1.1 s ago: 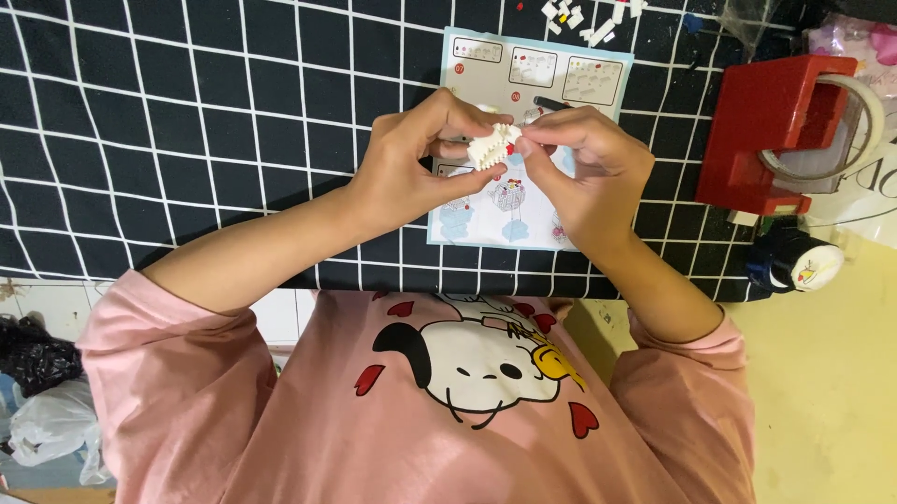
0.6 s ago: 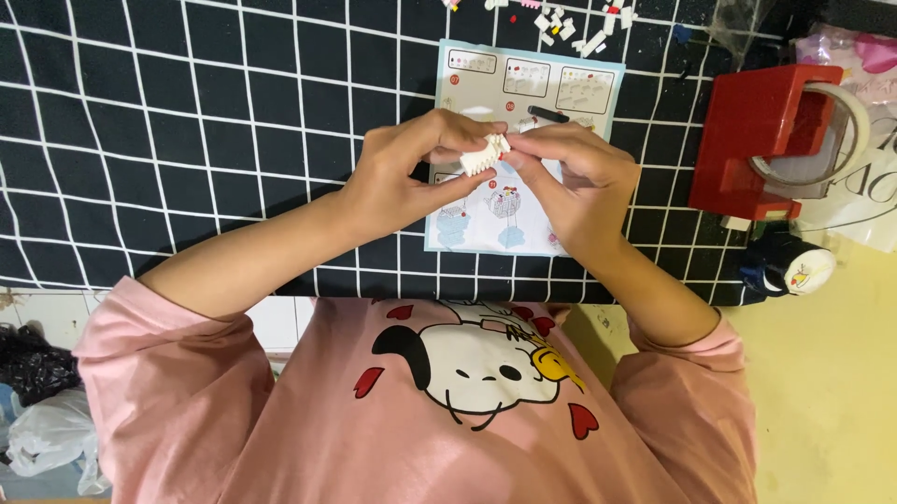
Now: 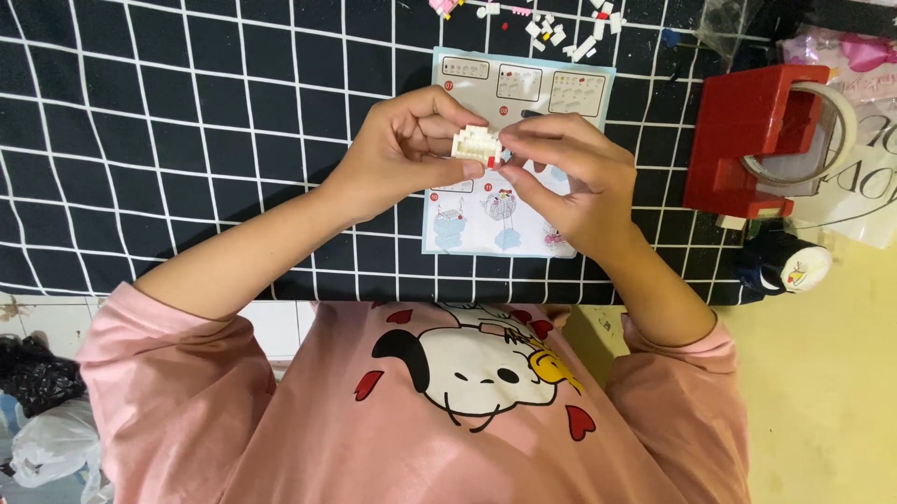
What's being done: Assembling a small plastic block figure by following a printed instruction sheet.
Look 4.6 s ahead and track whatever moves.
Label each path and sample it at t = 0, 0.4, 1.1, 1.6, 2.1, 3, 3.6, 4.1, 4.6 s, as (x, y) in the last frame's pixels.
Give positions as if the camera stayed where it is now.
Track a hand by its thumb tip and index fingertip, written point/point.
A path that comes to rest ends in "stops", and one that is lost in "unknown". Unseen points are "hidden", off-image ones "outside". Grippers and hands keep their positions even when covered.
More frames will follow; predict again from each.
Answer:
white block figure with red piece: (476, 146) (480, 162) (482, 151) (482, 155) (482, 157) (466, 153) (468, 156) (470, 159) (476, 165)
tiny white block: hidden hidden hidden hidden hidden (540, 151) (542, 153) (522, 156) (509, 155)
left hand: (479, 174)/(481, 135) (486, 191)/(488, 145) (486, 182)/(492, 118) (487, 185)/(492, 131) (490, 187)/(494, 132) (473, 180)/(470, 134) (470, 176)/(471, 129) (469, 180)/(474, 133) (470, 186)/(475, 140)
right hand: (499, 167)/(506, 140) (503, 176)/(504, 142) (506, 171)/(509, 148) (506, 175)/(511, 155) (505, 177)/(510, 165) (546, 156)/(541, 152) (540, 163)/(547, 151) (518, 169)/(522, 151) (513, 161)/(510, 145)

